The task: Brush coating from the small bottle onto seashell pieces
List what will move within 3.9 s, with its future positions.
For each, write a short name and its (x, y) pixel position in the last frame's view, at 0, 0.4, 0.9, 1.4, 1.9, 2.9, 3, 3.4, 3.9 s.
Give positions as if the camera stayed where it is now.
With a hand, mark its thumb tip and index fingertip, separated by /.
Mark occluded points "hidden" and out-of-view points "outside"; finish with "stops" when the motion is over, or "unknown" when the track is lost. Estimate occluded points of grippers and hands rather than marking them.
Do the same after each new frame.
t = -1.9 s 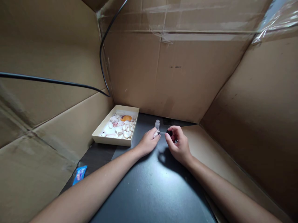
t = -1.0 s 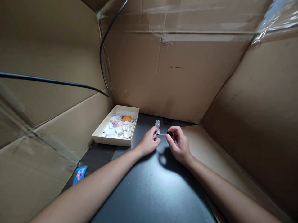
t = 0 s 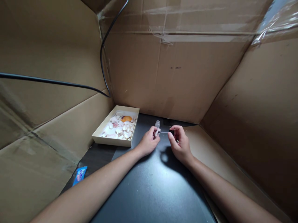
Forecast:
left hand: (159, 136)/(159, 133) (159, 135)/(159, 132) (159, 134)/(159, 130) (157, 134)/(158, 129) (157, 134)/(159, 129) (158, 135)/(159, 125) stops

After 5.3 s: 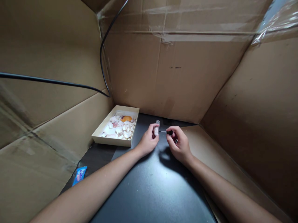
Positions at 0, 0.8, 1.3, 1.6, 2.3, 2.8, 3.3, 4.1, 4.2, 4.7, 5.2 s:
left hand: (159, 136)/(159, 127) (159, 137)/(159, 128) (158, 136)/(160, 129) (158, 136)/(159, 131) (155, 133)/(158, 130) (156, 132)/(158, 130) (157, 133)/(158, 129) (158, 131)/(159, 128) stops

